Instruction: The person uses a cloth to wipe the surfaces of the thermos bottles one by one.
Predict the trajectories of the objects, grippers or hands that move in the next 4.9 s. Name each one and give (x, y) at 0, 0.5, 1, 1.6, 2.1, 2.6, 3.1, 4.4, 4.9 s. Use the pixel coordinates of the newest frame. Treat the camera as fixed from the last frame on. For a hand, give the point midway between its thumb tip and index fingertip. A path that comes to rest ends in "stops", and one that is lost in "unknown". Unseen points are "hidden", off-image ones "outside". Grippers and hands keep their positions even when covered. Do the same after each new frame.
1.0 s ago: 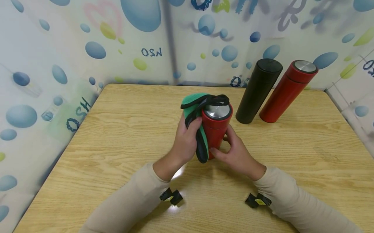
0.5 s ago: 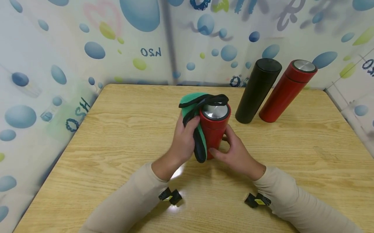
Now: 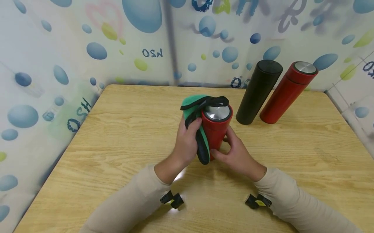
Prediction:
red thermos bottle with silver top: (216, 130) (215, 130) (214, 129) (213, 131) (214, 139) (214, 133) (214, 131) (228, 121) (217, 126)
green cloth with black trim: (198, 120) (195, 118) (195, 119) (193, 115) (211, 113) (198, 115) (196, 122) (198, 130) (195, 126)
left hand: (199, 111) (196, 110) (196, 110) (192, 108) (207, 118) (197, 108) (199, 111) (200, 122) (196, 116)
right hand: (210, 135) (208, 136) (209, 135) (208, 136) (206, 136) (208, 136) (208, 136) (218, 131) (215, 128)

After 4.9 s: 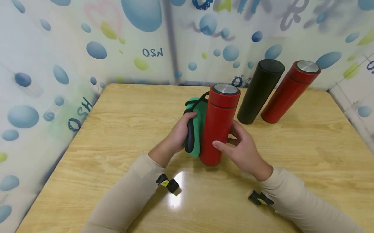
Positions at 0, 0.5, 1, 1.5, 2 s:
red thermos bottle with silver top: (218, 126) (223, 109) (225, 98) stops
green cloth with black trim: (196, 126) (193, 118) (193, 117) (188, 126) (220, 159)
left hand: (197, 116) (187, 108) (185, 108) (180, 116) (208, 140)
right hand: (215, 128) (219, 113) (222, 102) (227, 118) (235, 142)

